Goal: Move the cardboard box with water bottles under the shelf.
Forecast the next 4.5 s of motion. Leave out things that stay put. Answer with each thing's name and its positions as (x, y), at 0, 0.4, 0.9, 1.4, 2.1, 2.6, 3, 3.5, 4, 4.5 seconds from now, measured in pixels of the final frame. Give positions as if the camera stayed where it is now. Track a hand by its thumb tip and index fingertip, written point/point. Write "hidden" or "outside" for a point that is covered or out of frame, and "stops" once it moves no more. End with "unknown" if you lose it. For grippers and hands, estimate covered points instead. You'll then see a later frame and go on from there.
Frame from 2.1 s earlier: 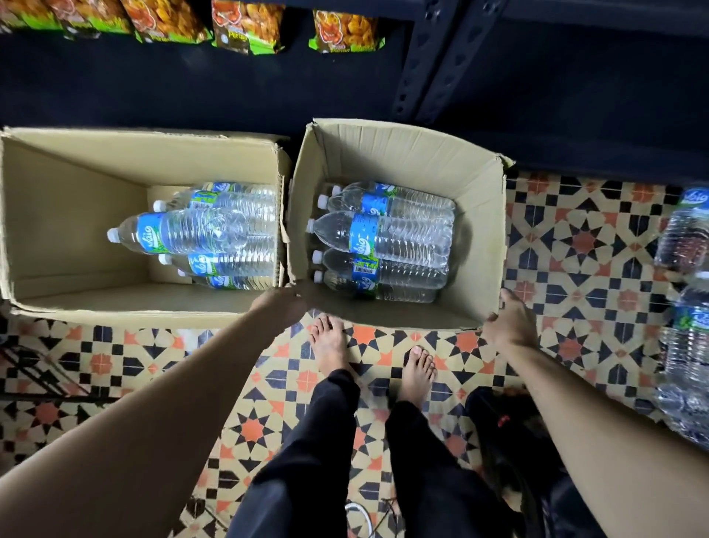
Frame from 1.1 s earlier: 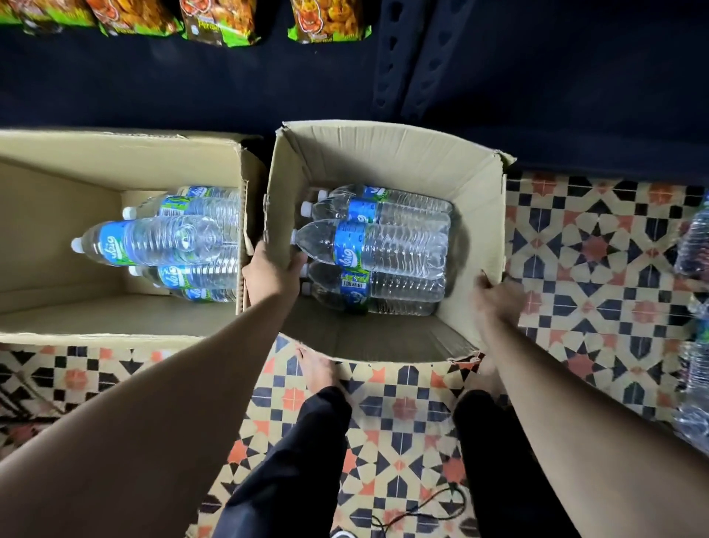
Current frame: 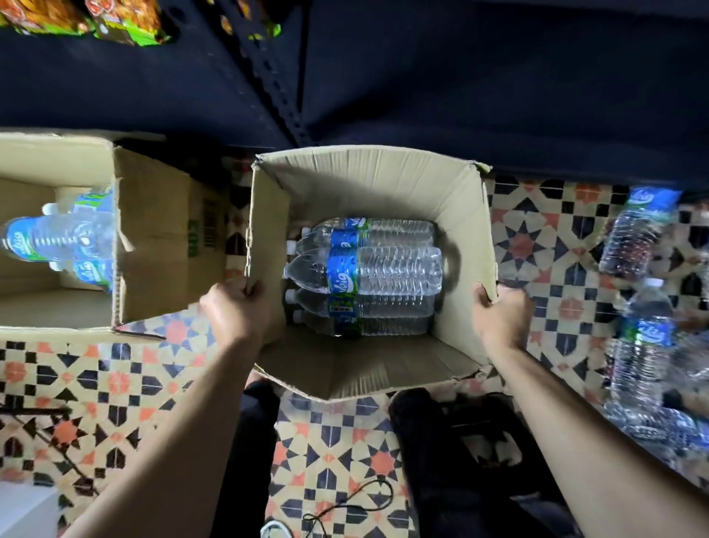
squarish creased cardboard box: (371, 272) (443, 282) (494, 251) (491, 265) (545, 260) stops
long rectangular cardboard box: (100, 235) (100, 235) (100, 235) (100, 235) (100, 235) (100, 235) (100, 235) outside (46, 235) (49, 236)
clear water bottle with blue label: (366, 271) (478, 284) (568, 258) (559, 263) (557, 269) stops
clear water bottle with blue label: (363, 306) (471, 318) (558, 291) (556, 297) (536, 306) stops
clear water bottle with blue label: (366, 235) (481, 247) (565, 223) (562, 217) (548, 229) stops
clear water bottle with blue label: (361, 326) (460, 338) (538, 313) hidden hidden hidden hidden hidden hidden hidden
left hand: (258, 285)/(250, 302) (386, 281)/(381, 302) (475, 256)/(484, 267) (468, 260)/(472, 273) (442, 256)/(434, 242) (68, 306)/(78, 286) outside outside outside outside
right hand: (487, 284)/(493, 312) (613, 306)/(613, 330) (706, 272)/(705, 295) (688, 288)/(679, 312) (589, 285)/(592, 265) (271, 301)/(279, 280) (75, 287)/(111, 258) (27, 253)/(94, 218) (118, 240)/(156, 227) (153, 238)/(136, 254)

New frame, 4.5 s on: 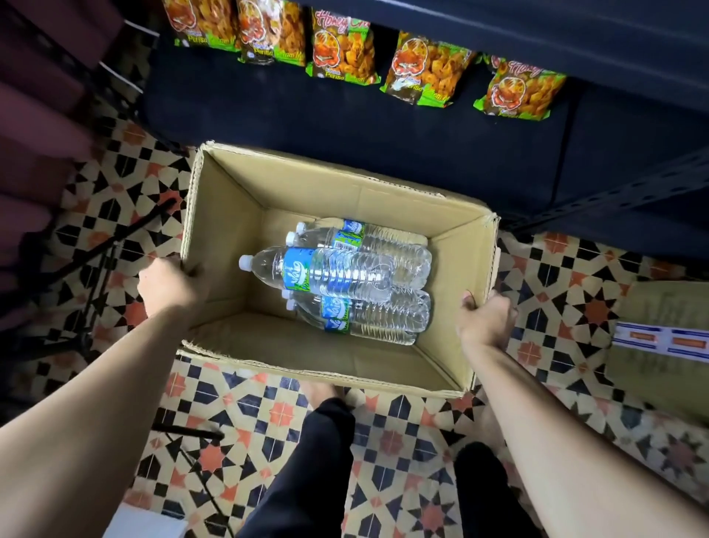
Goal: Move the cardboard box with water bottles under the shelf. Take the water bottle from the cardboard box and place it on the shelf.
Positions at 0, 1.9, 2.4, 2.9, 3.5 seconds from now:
long rectangular cardboard box: (338, 270) (546, 316) (554, 320) (564, 315) (564, 315)
right hand: (474, 296)/(475, 312) outside outside outside outside

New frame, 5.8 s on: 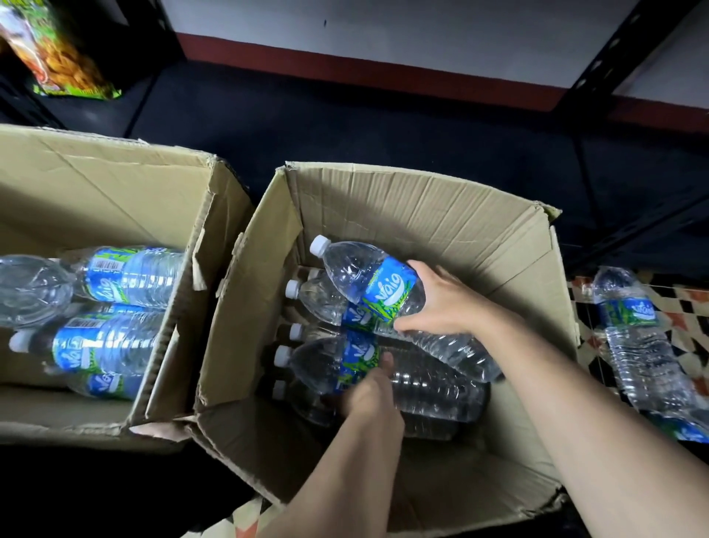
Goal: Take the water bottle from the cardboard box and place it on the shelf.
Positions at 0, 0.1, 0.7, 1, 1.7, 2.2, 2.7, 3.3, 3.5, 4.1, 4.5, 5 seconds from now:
clear water bottle with blue label: (408, 306) (408, 307) (404, 306) (424, 303) outside hidden hidden hidden hidden outside outside outside
clear water bottle with blue label: hidden (383, 375) (379, 373) (379, 368) outside hidden hidden hidden hidden hidden hidden hidden
right hand: (392, 327)/(408, 259) (389, 331)/(407, 260) (396, 338)/(416, 282) (406, 332)/(438, 292) (598, 188)/outside unknown

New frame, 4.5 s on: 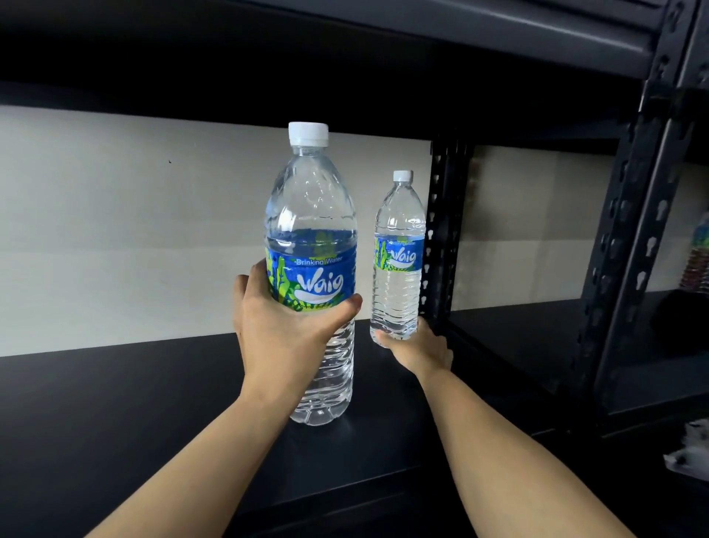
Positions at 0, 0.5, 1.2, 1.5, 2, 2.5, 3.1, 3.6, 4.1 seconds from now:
clear water bottle with blue label: (314, 275) (328, 263) (328, 279) (327, 272) (321, 262) (323, 263) (323, 263) (324, 264) (302, 259)
left hand: (359, 300)/(306, 267) (365, 276)/(313, 248) (361, 326)/(302, 279) (355, 341)/(298, 315) (346, 343)/(300, 317) (339, 350)/(302, 334) (338, 347)/(304, 338) (340, 357)/(293, 337) (296, 525)/(299, 498)
right hand: (371, 332)/(403, 324) (406, 380)/(413, 358) (405, 380)/(418, 356) (404, 380)/(420, 356) (403, 379)/(420, 355) (405, 377)/(424, 352) (406, 376)/(425, 353) (410, 375)/(426, 359) (407, 413)/(410, 404)

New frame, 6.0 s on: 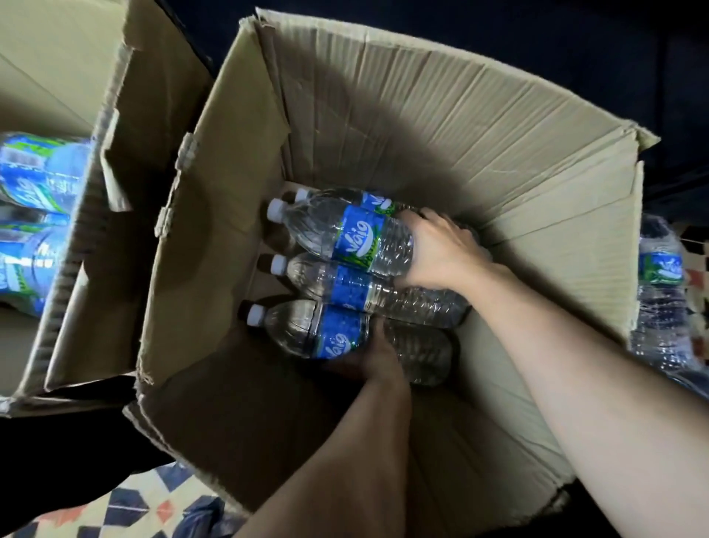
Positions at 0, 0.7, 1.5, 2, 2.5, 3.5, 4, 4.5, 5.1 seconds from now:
clear water bottle with blue label: (374, 242) (482, 193) hidden hidden hidden hidden hidden hidden hidden
clear water bottle with blue label: (352, 336) (407, 310) outside hidden hidden hidden hidden hidden hidden
left hand: (370, 297)/(340, 336) (469, 264)/(406, 270) unknown
right hand: (392, 289)/(395, 217) (483, 270)/(537, 206) unknown

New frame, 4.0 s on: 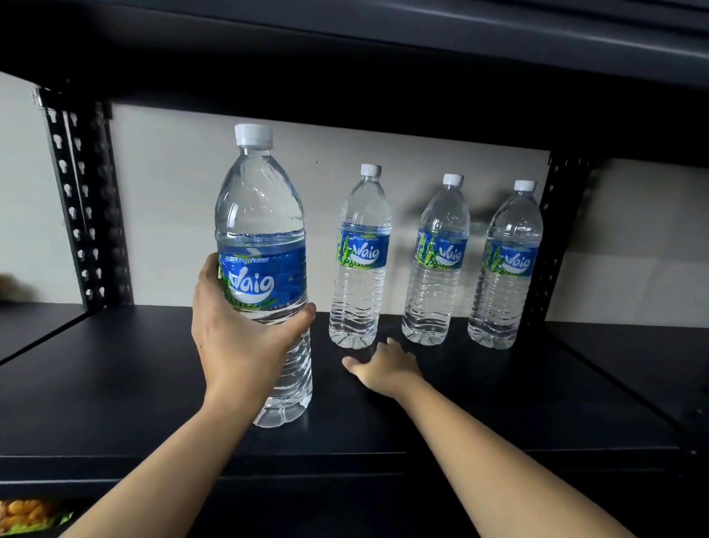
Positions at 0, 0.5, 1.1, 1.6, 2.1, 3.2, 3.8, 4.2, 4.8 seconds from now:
clear water bottle with blue label: (266, 277) (268, 271) (272, 274) (278, 271) (280, 260) stops
left hand: (312, 307)/(229, 250) (308, 293)/(240, 243) (305, 356)/(245, 315) (308, 347)/(251, 317) (306, 321)/(262, 299) (297, 331)/(254, 308) (294, 346)/(244, 328) (297, 424)/(298, 408) outside
right hand: (347, 359)/(379, 346) (358, 375)/(385, 352) (356, 376)/(382, 352) (356, 376)/(382, 352) (357, 374)/(384, 351) (360, 373)/(386, 349) (360, 373)/(385, 356) (366, 384)/(377, 390) outside

